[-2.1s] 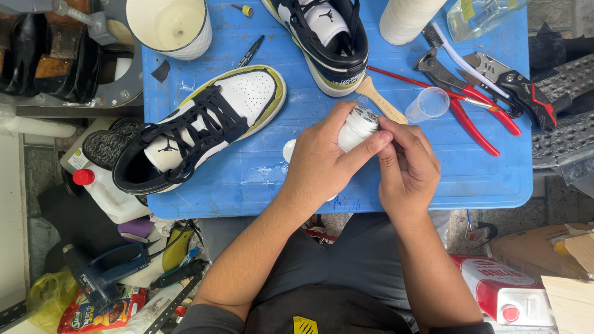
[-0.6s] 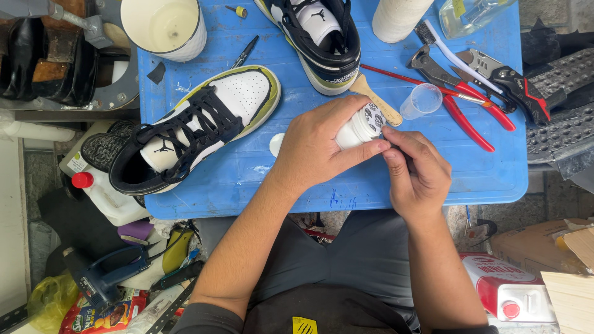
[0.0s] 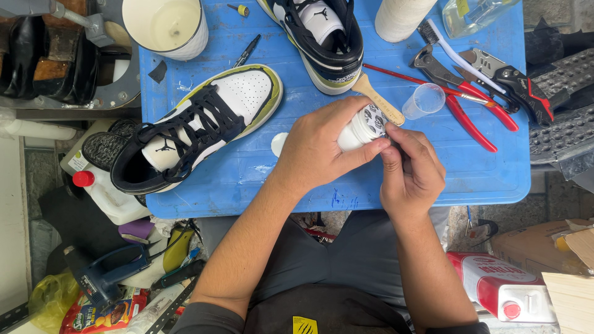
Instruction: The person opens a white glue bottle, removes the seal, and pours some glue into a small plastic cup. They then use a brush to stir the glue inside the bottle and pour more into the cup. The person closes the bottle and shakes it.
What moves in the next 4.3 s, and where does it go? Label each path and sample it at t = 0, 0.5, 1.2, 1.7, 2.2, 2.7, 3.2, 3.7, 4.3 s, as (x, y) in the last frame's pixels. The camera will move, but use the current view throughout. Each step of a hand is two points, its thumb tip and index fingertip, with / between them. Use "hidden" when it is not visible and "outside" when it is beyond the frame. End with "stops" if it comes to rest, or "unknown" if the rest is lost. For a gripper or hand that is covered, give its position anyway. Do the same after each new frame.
white glue bottle: (356, 130) (359, 138) (367, 152) (370, 156) (370, 153) (370, 152) (370, 146) (371, 139) (346, 131)
red and black utility knife: hidden (412, 156) (406, 148) (432, 165) (405, 163) hidden hidden hidden (430, 163)
left hand: (384, 146)/(368, 100) (388, 162)/(381, 111) (388, 171)/(390, 129) (391, 176)/(390, 137) (389, 172)/(392, 134) (388, 180)/(396, 135) (390, 176)/(397, 126) (399, 168)/(390, 114) (378, 159)/(363, 102)
right hand: (381, 144)/(391, 129) (406, 156)/(402, 142) (411, 155)/(409, 142) (406, 163)/(400, 154) (404, 160)/(394, 166) (403, 161)/(388, 165) (397, 154)/(392, 163) (402, 141)/(402, 146) (398, 157)/(400, 143)

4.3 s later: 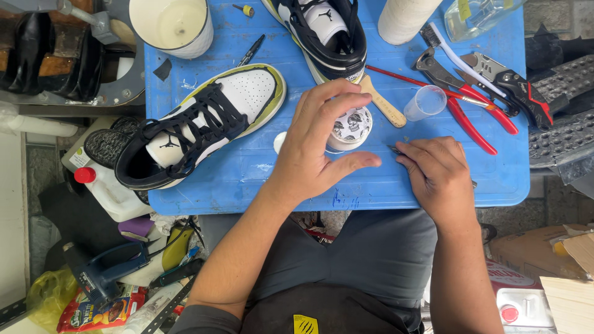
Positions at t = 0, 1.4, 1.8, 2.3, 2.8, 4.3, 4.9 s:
red and black utility knife: (429, 165) (432, 164) (432, 164) (432, 164) (432, 164) (426, 157) (398, 139)
left hand: (378, 159)/(365, 103) (368, 123)/(352, 117) (352, 125)/(341, 119) (329, 104)/(335, 102) (317, 70)/(317, 68) (360, 139)/(363, 94) (362, 136)/(357, 80)
right hand: (396, 159)/(399, 145) (328, 146)/(347, 97) (321, 141)/(351, 99) (318, 142)/(349, 100) (313, 154)/(340, 111) (410, 161)/(418, 142) (346, 143)/(374, 102)

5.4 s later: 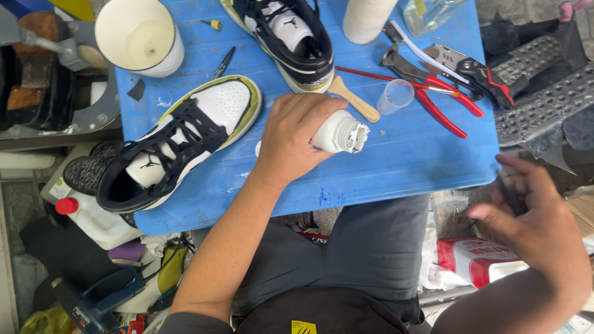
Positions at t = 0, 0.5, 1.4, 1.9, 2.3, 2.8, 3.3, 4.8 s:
red and black utility knife: (510, 195) (378, 140) (384, 155) (377, 146) (379, 152) (382, 155) (376, 154) (370, 150)
left hand: (344, 143)/(343, 104) (337, 137)/(337, 110) (335, 136)/(337, 111) (345, 151)/(339, 107) (343, 150)/(339, 109) (337, 132)/(340, 109) (337, 130)/(336, 103) (329, 129)/(334, 104)
right hand: (467, 206)/(498, 154) (373, 146)/(376, 126) (363, 151)/(361, 136) (367, 145)/(368, 128) (365, 151)/(365, 134) (363, 157)/(357, 143) (362, 159)/(356, 152) (353, 149)/(354, 158)

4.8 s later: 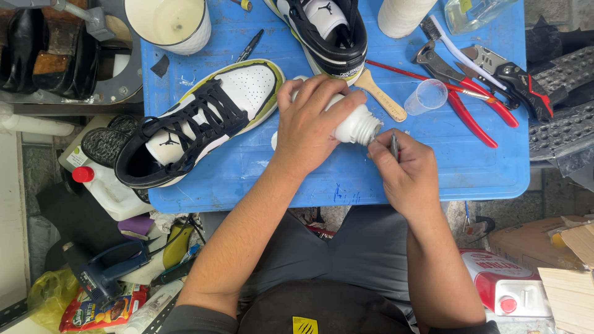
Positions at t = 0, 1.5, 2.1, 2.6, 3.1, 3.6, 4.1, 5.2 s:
white glue bottle: (348, 122) (344, 131) (347, 128) (359, 135) (423, 157) (505, 132) (435, 83) (430, 82)
red and black utility knife: (394, 148) (370, 118) (418, 116) (501, 120) (487, 154) (487, 154) hidden hidden
small clear plastic cup: (427, 96) (427, 96) (427, 96) (427, 96) (427, 96) (432, 104) (375, 117) (373, 121)
left hand: (352, 122)/(362, 96) (371, 173)/(364, 100) (364, 173)/(364, 104) (377, 171)/(379, 110) (429, 199)/(458, 127) (441, 120)/(453, 56) (388, 140)/(379, 101) (389, 143)/(374, 106)
right hand: (374, 146)/(374, 154) (353, 121)/(354, 105) (403, 99)/(405, 102) (489, 120)/(507, 108) (407, 192)/(440, 123) (458, 138)/(541, 120) (430, 91)/(444, 64) (426, 87)/(426, 71)

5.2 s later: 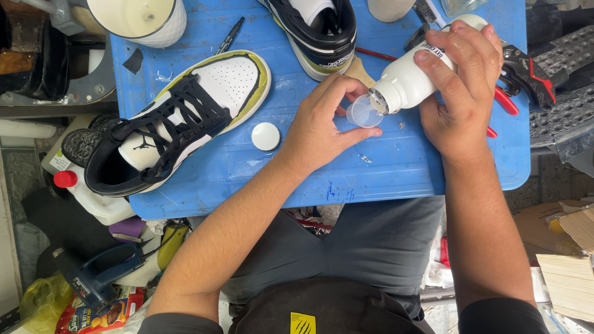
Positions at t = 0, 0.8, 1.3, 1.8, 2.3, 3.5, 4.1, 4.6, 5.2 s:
white glue bottle: (422, 69) (423, 69) (423, 69) (429, 72) (437, 70) (442, 62) stops
small clear plastic cup: (365, 112) (365, 113) (366, 113) (370, 117) stops
left hand: (381, 135)/(365, 96) (382, 137)/(363, 97) (384, 137)/(365, 97) (386, 144)/(367, 102) (385, 142)/(366, 104) (377, 133)/(377, 95) (379, 134)/(379, 89) (375, 141)/(378, 91) (302, 157)/(285, 115)
right hand: (419, 74)/(418, 57) (417, 75)/(417, 59) (417, 73)/(417, 60) (401, 85)/(445, 48) (398, 100)/(463, 49) (408, 97)/(456, 41) (460, 215)/(463, 198) (439, 218)/(443, 192) (455, 230)/(452, 204)

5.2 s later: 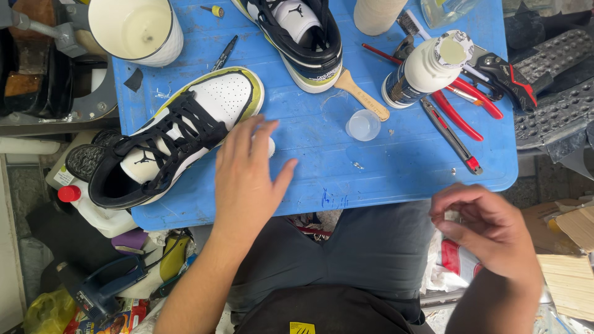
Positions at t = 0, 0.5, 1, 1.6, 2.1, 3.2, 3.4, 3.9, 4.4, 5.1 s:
white glue bottle: (422, 71) (422, 71) (420, 69) (432, 172) (334, 190) (302, 170) (302, 170) (315, 160) (316, 137) (309, 112)
small clear plastic cup: (363, 126) (363, 126) (363, 126) (363, 126) (363, 126) (363, 126) (363, 126) (372, 130) (384, 126) (400, 101)
white bottle cap: (268, 148) (268, 148) (262, 150) (292, 149) (296, 178) (253, 156) (250, 157) (240, 160) (240, 160) hidden
left hand: (294, 164)/(275, 125) (274, 166)/(257, 135) (273, 163)/(252, 132) (301, 168)/(284, 133) (296, 196)/(299, 146) (269, 165)/(248, 134) (285, 202)/(270, 137) (322, 175)/(303, 142) (341, 154)/(299, 119) (304, 138)/(297, 69)
right hand: (445, 228)/(441, 203) (447, 216)/(449, 192) (404, 104)/(455, 53) (411, 196)/(452, 144) (321, 209)/(333, 166) (355, 175)/(375, 139) (364, 155)/(387, 115) (361, 142)/(382, 120) (372, 139)/(392, 107) (389, 116)/(411, 86)

